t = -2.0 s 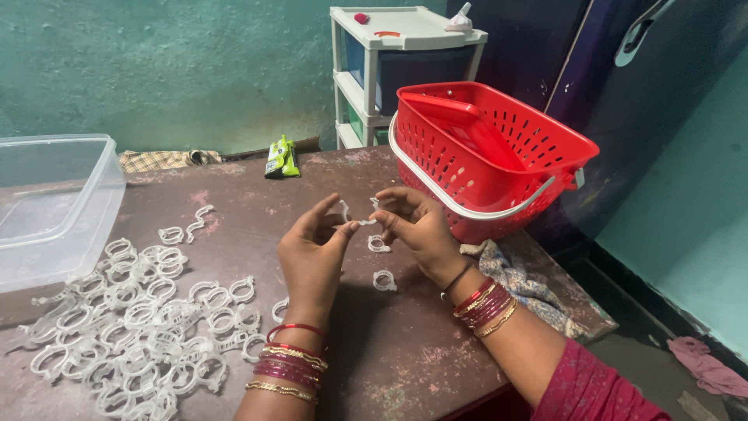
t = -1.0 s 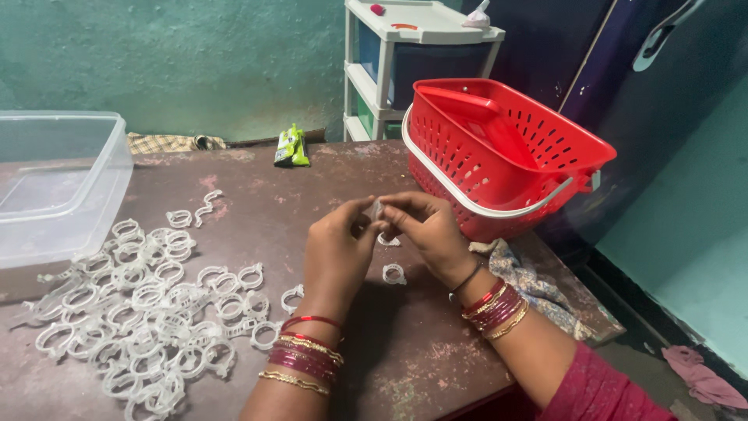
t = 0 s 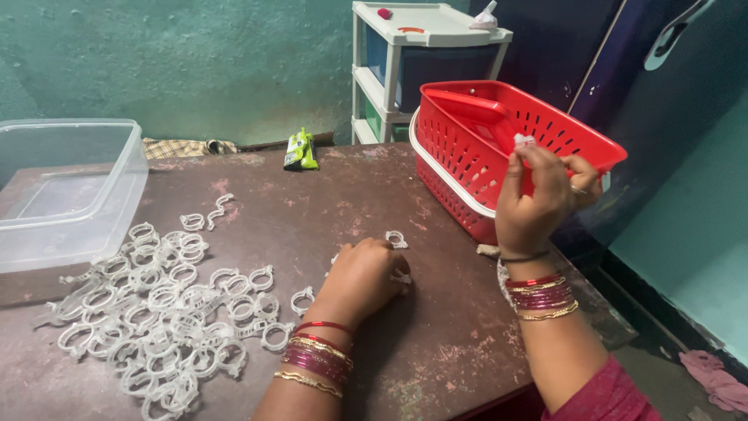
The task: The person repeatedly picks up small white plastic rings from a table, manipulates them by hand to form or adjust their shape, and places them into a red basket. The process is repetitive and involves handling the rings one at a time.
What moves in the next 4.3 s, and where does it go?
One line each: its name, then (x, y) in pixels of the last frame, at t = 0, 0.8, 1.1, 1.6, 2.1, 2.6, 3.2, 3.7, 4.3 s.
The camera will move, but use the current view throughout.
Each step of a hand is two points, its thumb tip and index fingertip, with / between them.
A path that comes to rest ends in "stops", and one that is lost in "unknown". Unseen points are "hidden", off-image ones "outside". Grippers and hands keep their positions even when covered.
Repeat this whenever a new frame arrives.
white plastic ring clip: (401, 278) (396, 245) (382, 215) (385, 218) (387, 223) (384, 219) (385, 224) (389, 215) (395, 224)
left hand: (399, 285)/(404, 276) (396, 250)/(395, 247) (373, 216)/(374, 221) (368, 214)/(378, 225) (372, 216)/(381, 230) (367, 213)/(376, 224) (371, 216)/(381, 227) (381, 215)/(377, 191) (391, 233)/(383, 196)
right hand: (511, 153)/(515, 150) (471, 189)/(460, 180) (396, 221)/(388, 199) (389, 237)/(385, 201) (393, 238)/(384, 206) (389, 241)/(383, 206) (396, 233)/(388, 215) (401, 223)/(393, 206) (404, 227)/(394, 211)

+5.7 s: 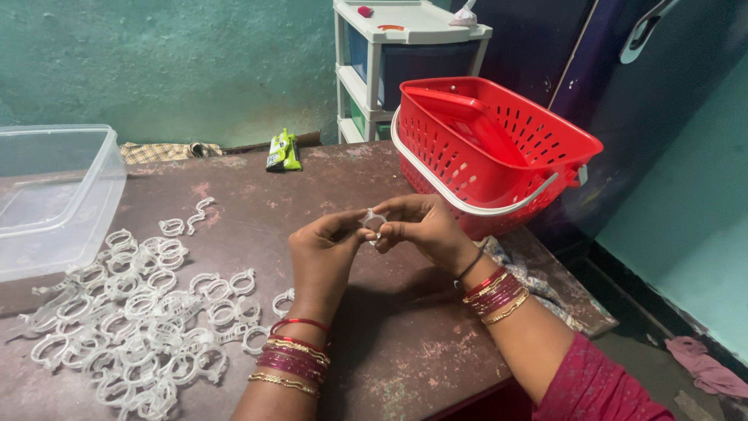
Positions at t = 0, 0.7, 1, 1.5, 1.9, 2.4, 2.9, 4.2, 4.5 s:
left hand: (367, 229)/(362, 211) (369, 230)/(356, 196) (368, 228)/(361, 203) (375, 237)/(370, 215) (372, 234)/(362, 206) (375, 234)/(364, 214) (368, 232)/(358, 207) (371, 228)/(368, 204) (359, 226)/(355, 199)
right hand: (387, 228)/(376, 213) (386, 222)/(374, 203) (382, 221)/(370, 210) (379, 226)/(378, 228) (378, 223)/(378, 224) (381, 224)/(377, 220) (374, 220)/(367, 208) (379, 220)/(369, 204) (369, 224)/(365, 207)

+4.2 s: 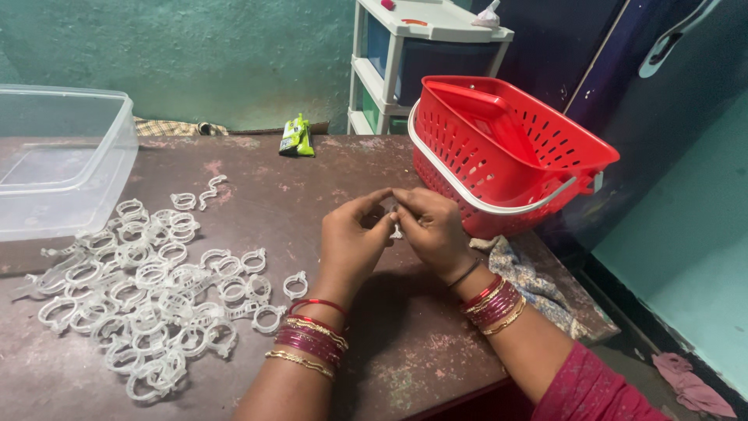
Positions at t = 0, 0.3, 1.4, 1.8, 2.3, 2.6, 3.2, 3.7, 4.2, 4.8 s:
white plastic ring clip: (393, 210) (386, 211) (390, 224) (389, 227) (388, 221) (387, 218) (391, 220) (383, 209) (306, 220) (298, 224)
white plastic ring clip: (396, 232) (396, 232) (396, 232) (396, 232) (396, 232) (396, 232) (396, 232) (396, 232) (398, 227) (387, 216)
left hand: (392, 215)/(391, 191) (379, 212)/(377, 186) (381, 221)/(380, 221) (390, 227)/(379, 224) (381, 216)/(372, 223) (378, 206)/(380, 220) (386, 218)/(389, 229) (371, 201)/(375, 213) (299, 217)/(290, 221) (386, 233)/(376, 201)
right hand: (401, 208)/(392, 191) (392, 211)/(389, 193) (396, 221)/(389, 236) (389, 229)/(389, 243) (391, 222)/(385, 238) (399, 210)/(392, 225) (402, 211)/(397, 231) (397, 207)/(386, 212) (398, 239)/(402, 225) (394, 218)/(389, 203)

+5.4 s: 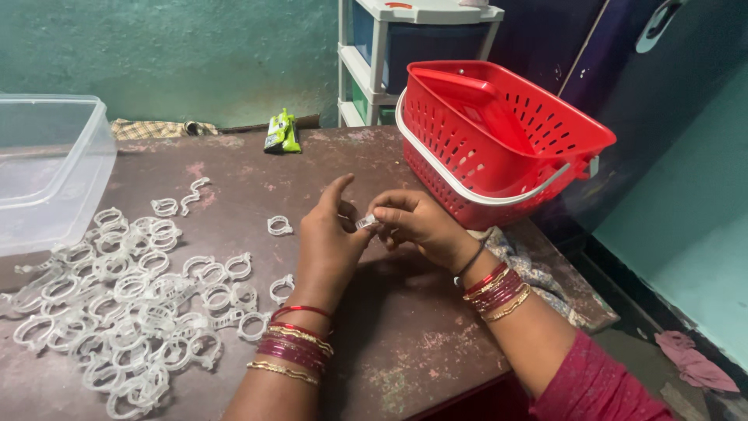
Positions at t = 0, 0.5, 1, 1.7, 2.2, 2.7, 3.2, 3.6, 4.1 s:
white plastic ring clip: (366, 221) (373, 218) (376, 206) (383, 215) (380, 212) (366, 202) (392, 188) (515, 128) hidden
white plastic ring clip: hidden hidden hidden hidden hidden hidden hidden (346, 243) (354, 227)
left hand: (374, 225)/(350, 179) (374, 224)/(369, 215) (362, 204)/(360, 198) (376, 212)/(379, 206) (375, 206)/(380, 204) (359, 199)/(360, 195) (352, 205)/(361, 191) (348, 239)/(333, 239) (349, 226)/(344, 228)
right hand: (379, 212)/(372, 215) (387, 210)/(376, 218) (399, 190)/(383, 199) (397, 203)/(395, 209) (394, 201)/(390, 208) (387, 208)/(380, 197) (398, 193)/(402, 178) (510, 139)/(523, 137) (486, 157)/(483, 138)

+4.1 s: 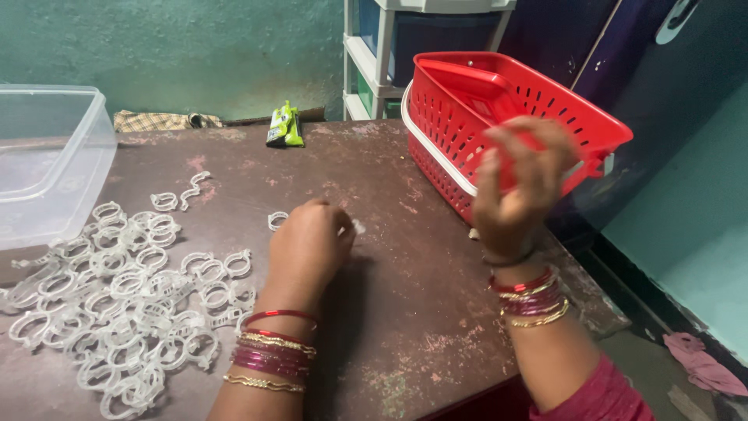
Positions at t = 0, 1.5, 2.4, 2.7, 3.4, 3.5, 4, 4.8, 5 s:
white plastic ring clip: (354, 228) (382, 214) (381, 215) (375, 217) (363, 199) (365, 196) (374, 195) stops
left hand: (348, 228)/(343, 230) (373, 210)/(378, 203) (369, 214)/(371, 208) (361, 211)/(366, 205) (353, 194)/(353, 192) (356, 194)/(356, 190) (367, 196)/(367, 187) (381, 206)/(373, 183) (379, 208)/(369, 186)
right hand: (494, 154)/(491, 134) (397, 201)/(389, 213) (391, 202)/(384, 213) (385, 207)/(377, 214) (375, 219)/(374, 181) (374, 212)/(372, 178) (387, 199)/(379, 182) stops

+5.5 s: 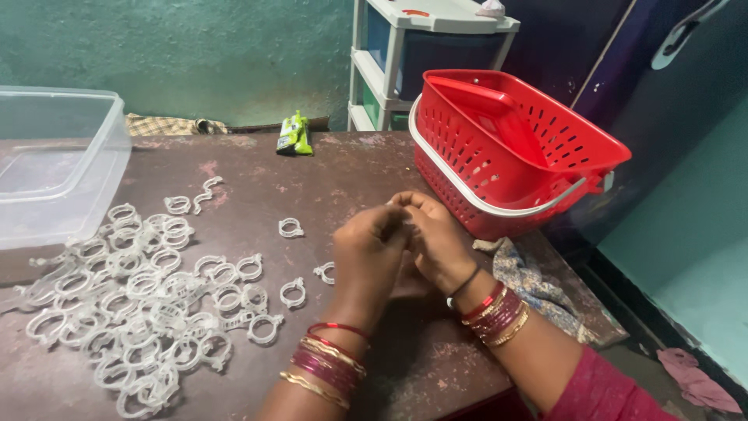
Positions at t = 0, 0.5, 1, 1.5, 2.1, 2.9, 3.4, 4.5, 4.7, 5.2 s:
left hand: (406, 225)/(401, 210) (366, 201)/(365, 187) (376, 216)/(382, 190) (382, 224)/(387, 195) (386, 218)/(379, 189) (384, 212)/(383, 193) (375, 216)/(376, 204) (305, 177)/(315, 164) (300, 178)/(311, 167) (312, 184)/(317, 169)
right hand: (398, 204)/(391, 199) (407, 199)/(404, 184) (399, 210)/(394, 197) (401, 216)/(393, 209) (408, 210)/(403, 199) (402, 206)/(403, 174) (400, 211)/(400, 194) (483, 177)/(486, 176) (381, 254)/(369, 232) (358, 272)/(350, 257)

